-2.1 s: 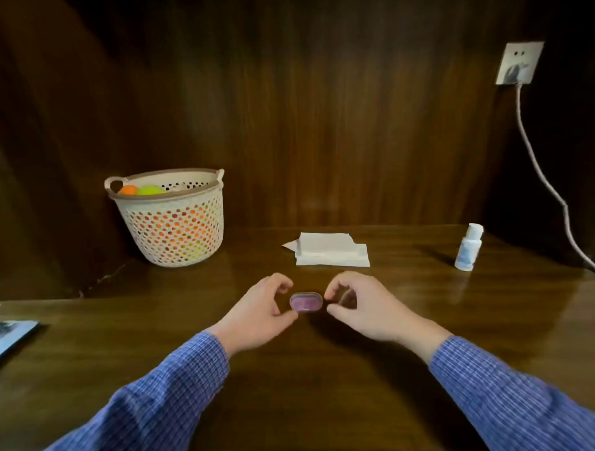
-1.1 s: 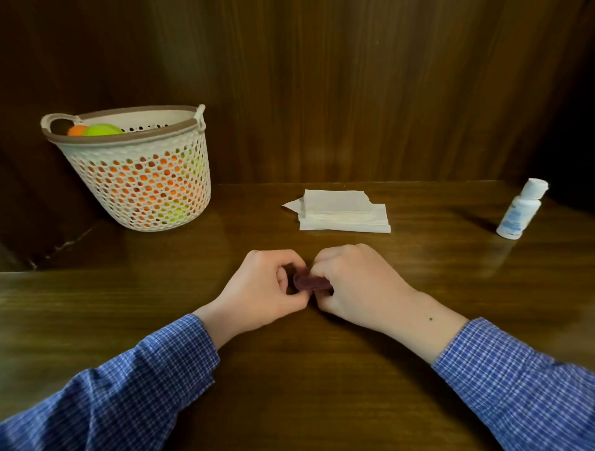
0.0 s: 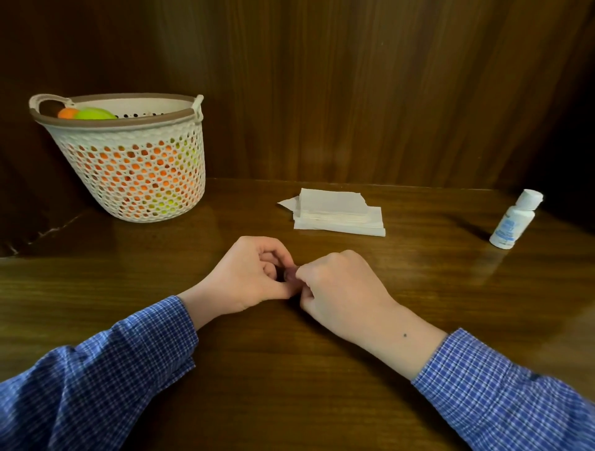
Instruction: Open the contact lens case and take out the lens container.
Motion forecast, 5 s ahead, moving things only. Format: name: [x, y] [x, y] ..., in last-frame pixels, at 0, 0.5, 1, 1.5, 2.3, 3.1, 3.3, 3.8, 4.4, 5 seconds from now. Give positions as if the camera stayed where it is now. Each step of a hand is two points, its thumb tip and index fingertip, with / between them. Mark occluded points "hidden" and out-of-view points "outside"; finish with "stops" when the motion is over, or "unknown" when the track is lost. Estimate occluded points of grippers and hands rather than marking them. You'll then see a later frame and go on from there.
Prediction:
clear hinged plastic case: [292, 276] [290, 275] [306, 279] [308, 274] [308, 266] [310, 270] [306, 271] [305, 270] stops
two-well lens container: hidden hidden [307, 286] [308, 282] [310, 280] [326, 290] [328, 305] stops
pink round cap: hidden hidden [315, 287] [317, 283] [318, 280] [336, 290] [338, 307] stops
pink round cap: hidden hidden [297, 283] [298, 280] [302, 278] [317, 288] [318, 302] stops
left hand: [294, 288]/[297, 270] [294, 286]/[292, 267] [300, 295]/[298, 250] [303, 291]/[294, 240] [311, 289]/[292, 236] [309, 289]/[300, 240] [302, 285]/[301, 247] [300, 283]/[298, 249] [303, 283]/[295, 239] [302, 283]/[292, 239]
right hand: [292, 278]/[289, 281] [289, 274]/[285, 274] [317, 253]/[316, 251] [328, 257]/[328, 256] [309, 276]/[318, 276] [326, 290]/[329, 283] [328, 300]/[329, 297] [322, 272]/[317, 273] [310, 266]/[304, 265] [308, 275]/[305, 281]

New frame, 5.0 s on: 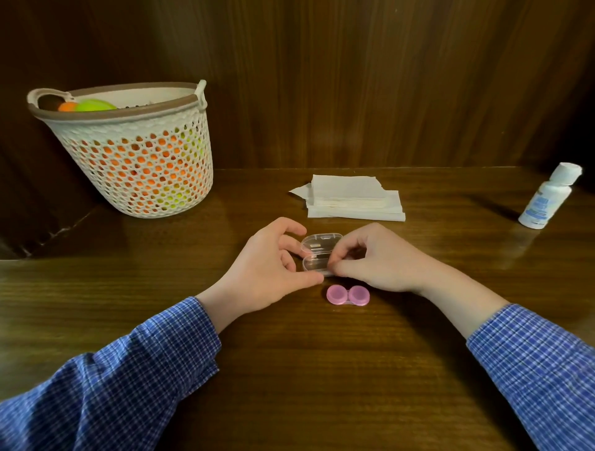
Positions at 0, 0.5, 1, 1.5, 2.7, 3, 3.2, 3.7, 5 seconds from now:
left hand: [320, 274]/[308, 228] [321, 274]/[309, 228] [320, 275]/[309, 228] [320, 274]/[309, 227] [311, 261]/[322, 252] [316, 249]/[323, 239] [346, 296]/[356, 285] [340, 308]/[348, 297] [342, 311]/[346, 303]
right hand: [326, 265]/[325, 272] [327, 264]/[326, 269] [324, 266]/[325, 268] [336, 259]/[336, 265] [335, 262]/[326, 257] [348, 270]/[350, 268] [346, 303]/[353, 296] [342, 314]/[345, 308] [344, 314]/[343, 287]

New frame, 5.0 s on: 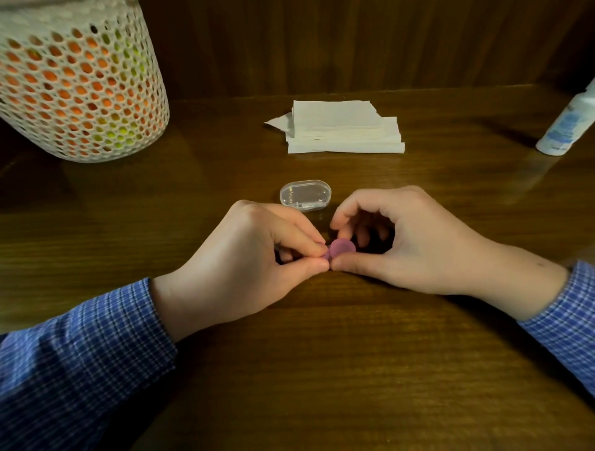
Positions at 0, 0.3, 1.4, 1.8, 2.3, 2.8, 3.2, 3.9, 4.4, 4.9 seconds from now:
right hand: [330, 265]/[329, 233] [337, 264]/[321, 220] [334, 266]/[332, 221] [335, 267]/[335, 230] [335, 266]/[339, 232] [335, 267]/[337, 244] [336, 271]/[338, 249] [333, 267]/[345, 253] [348, 265]/[342, 259] [346, 263]/[336, 256]

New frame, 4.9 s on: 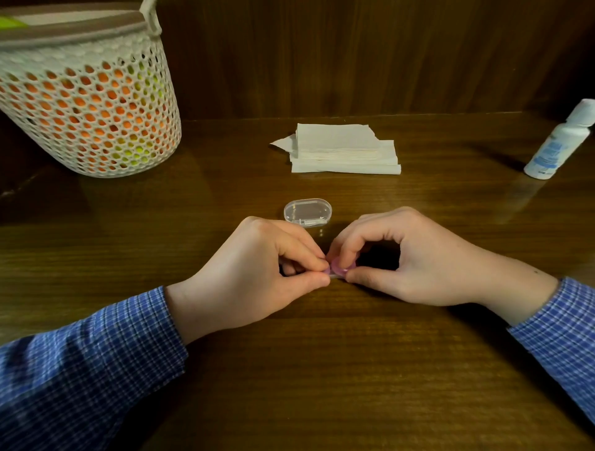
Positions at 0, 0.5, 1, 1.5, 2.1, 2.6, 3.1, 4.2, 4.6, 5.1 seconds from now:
pink round cap: [341, 267] [359, 215] [371, 219] hidden hidden hidden hidden hidden hidden hidden
pink round cap: hidden hidden hidden hidden [330, 272] [339, 269] [341, 264] stops
left hand: [327, 274]/[334, 265] [326, 273]/[333, 266] [325, 274]/[332, 267] [326, 276]/[333, 265] [311, 270]/[332, 230] [333, 270]/[324, 198] [327, 271]/[318, 196] [326, 272]/[318, 218] stops
right hand: [345, 277]/[337, 271] [366, 225]/[348, 199] [365, 226]/[362, 188] [347, 259]/[337, 215] [345, 262]/[336, 225] [330, 281]/[320, 231] [329, 279]/[328, 250] [327, 278]/[325, 246] [328, 278]/[332, 245] [336, 278]/[334, 272]

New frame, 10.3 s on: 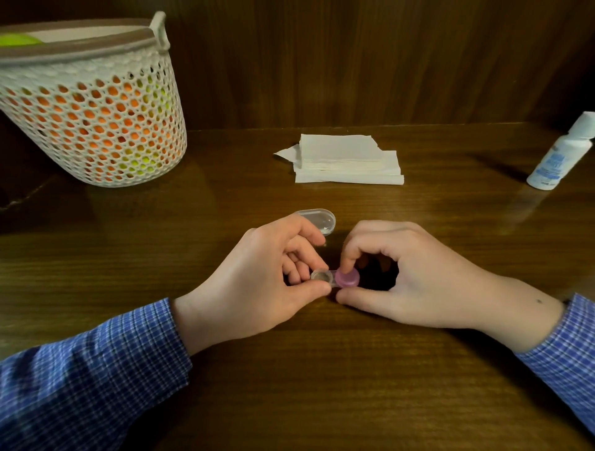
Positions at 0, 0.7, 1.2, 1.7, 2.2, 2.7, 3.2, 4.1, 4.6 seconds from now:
pink round cap: [347, 278] [347, 277] [347, 277] [347, 277] [347, 277] [350, 248] [407, 219] [391, 231] hidden
right hand: [336, 296]/[341, 283] [339, 292]/[344, 284] [341, 291]/[343, 283] [339, 293]/[345, 283] [340, 292]/[343, 284] [351, 260]/[339, 232] [404, 225]/[397, 194] [389, 238]/[386, 204] [350, 297]/[338, 251]

